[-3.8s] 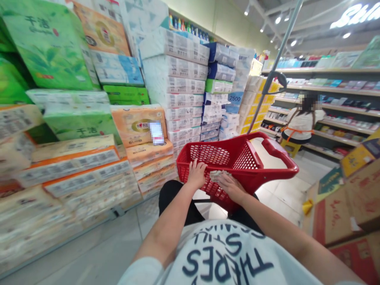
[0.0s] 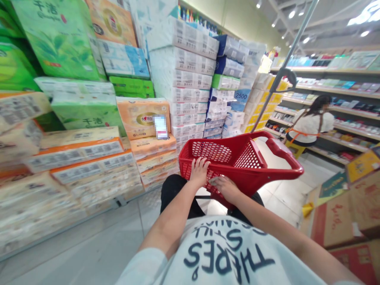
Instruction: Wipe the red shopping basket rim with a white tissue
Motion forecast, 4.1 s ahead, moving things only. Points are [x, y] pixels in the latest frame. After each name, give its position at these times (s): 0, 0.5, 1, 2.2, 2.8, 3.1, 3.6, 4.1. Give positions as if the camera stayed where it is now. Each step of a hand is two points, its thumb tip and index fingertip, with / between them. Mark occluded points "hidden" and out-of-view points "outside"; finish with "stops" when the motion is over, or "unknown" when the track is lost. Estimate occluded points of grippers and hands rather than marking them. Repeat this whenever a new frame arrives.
crumpled white tissue: [214, 181] [215, 180] [214, 173] [218, 167] [230, 166] [231, 166] [228, 167] [225, 188]
right hand: [216, 189]/[212, 187] [217, 186]/[212, 186] [217, 182]/[214, 181] [224, 175]/[215, 170] [235, 170]/[228, 165] [238, 170]/[229, 164] [235, 176]/[226, 171] [228, 191]/[222, 188]

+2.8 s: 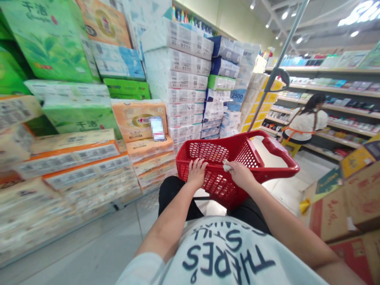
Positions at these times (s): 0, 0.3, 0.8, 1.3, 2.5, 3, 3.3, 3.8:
crumpled white tissue: [227, 165] [228, 165] [225, 167] [223, 188] hidden [212, 177] stops
right hand: [232, 169]/[224, 164] [235, 170]/[226, 164] [232, 176]/[223, 171] [225, 190]/[220, 188] unknown

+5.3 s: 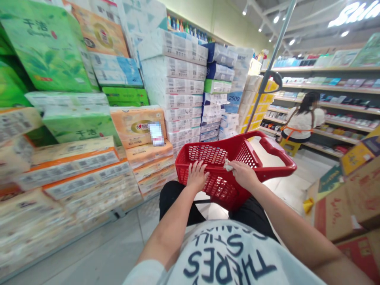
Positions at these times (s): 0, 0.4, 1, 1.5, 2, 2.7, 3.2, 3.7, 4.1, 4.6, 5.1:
crumpled white tissue: [228, 165] [235, 165] [224, 166] [229, 166] [228, 167] [227, 169] [236, 169] [238, 167] [238, 168] [247, 165] [231, 167]
left hand: [207, 172]/[206, 165] [208, 171]/[207, 162] [203, 170]/[207, 157] [210, 172]/[215, 161] [212, 173]/[216, 162] [214, 176]/[218, 163] [213, 175]/[219, 163] [211, 174]/[218, 161] [204, 168]/[208, 157] [221, 172]/[226, 163] [213, 171]/[218, 162]

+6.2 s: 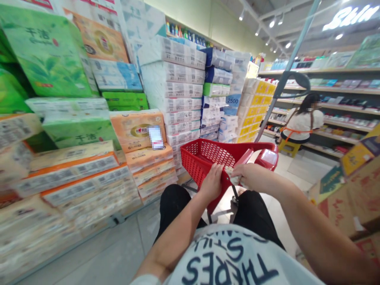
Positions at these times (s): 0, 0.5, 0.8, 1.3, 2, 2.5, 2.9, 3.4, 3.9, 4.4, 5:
red shopping basket cart: [222, 163] [222, 163] [221, 162] [222, 163] [222, 165] [222, 165] [223, 164] [230, 165] [234, 159] stops
crumpled white tissue: [233, 175] [226, 173] [227, 173] [235, 175] [241, 177] [235, 176] [244, 176] [252, 174] [225, 168] [228, 163] [236, 164]
left hand: [220, 181]/[223, 167] [221, 179]/[222, 165] [224, 179]/[223, 165] [226, 177]/[226, 167] [229, 176]/[231, 169] [228, 174]/[231, 168] [225, 172]/[228, 166] [234, 176]/[237, 167] [225, 167]/[230, 160] [227, 168]/[231, 159] [230, 171]/[234, 161]
right hand: [235, 178]/[228, 180] [237, 179]/[227, 179] [237, 178]/[226, 178] [241, 180]/[231, 179] [250, 185]/[241, 188] [242, 185]/[234, 182] [251, 180]/[242, 179] [254, 178]/[252, 171] [230, 171]/[224, 166] [233, 170]/[226, 167] [238, 168]/[233, 161]

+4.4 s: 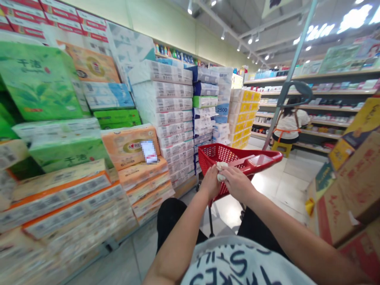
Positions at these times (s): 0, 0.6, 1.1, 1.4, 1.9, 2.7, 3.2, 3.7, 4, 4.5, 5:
crumpled white tissue: [221, 170] [229, 171] [217, 170] [213, 171] [215, 168] [215, 171] [214, 172] [222, 170] [220, 164] [219, 166] [222, 169]
left hand: [222, 175]/[224, 166] [224, 178]/[227, 168] [221, 179]/[220, 166] [215, 179]/[214, 167] [214, 180]/[214, 168] [215, 181]/[215, 169] [216, 183]/[214, 169] [223, 179]/[221, 166] [221, 172]/[219, 162] [219, 173]/[218, 163] [221, 174]/[219, 165]
right hand: [226, 177]/[219, 175] [231, 174]/[226, 168] [221, 172]/[220, 168] [215, 174]/[214, 168] [217, 173]/[216, 170] [219, 176]/[214, 168] [221, 180]/[215, 171] [227, 174]/[222, 167] [224, 169]/[219, 162] [225, 174]/[219, 165] [228, 175]/[223, 166]

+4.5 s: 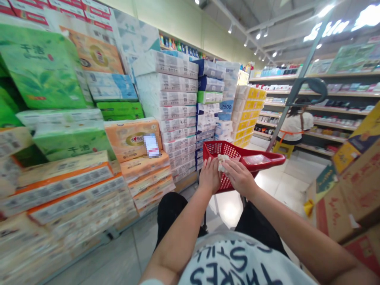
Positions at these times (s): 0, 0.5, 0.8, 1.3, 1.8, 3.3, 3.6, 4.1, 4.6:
crumpled white tissue: [223, 163] [225, 166] [227, 161] [223, 164] [233, 166] [225, 161] [225, 162] [226, 162] [227, 166]
right hand: [228, 172]/[223, 162] [231, 172]/[227, 164] [230, 165]/[228, 159] [229, 172]/[225, 162] [236, 169]/[232, 162] [228, 164]/[227, 164] [229, 164]/[228, 165] [228, 163]/[228, 166] [230, 172]/[226, 161]

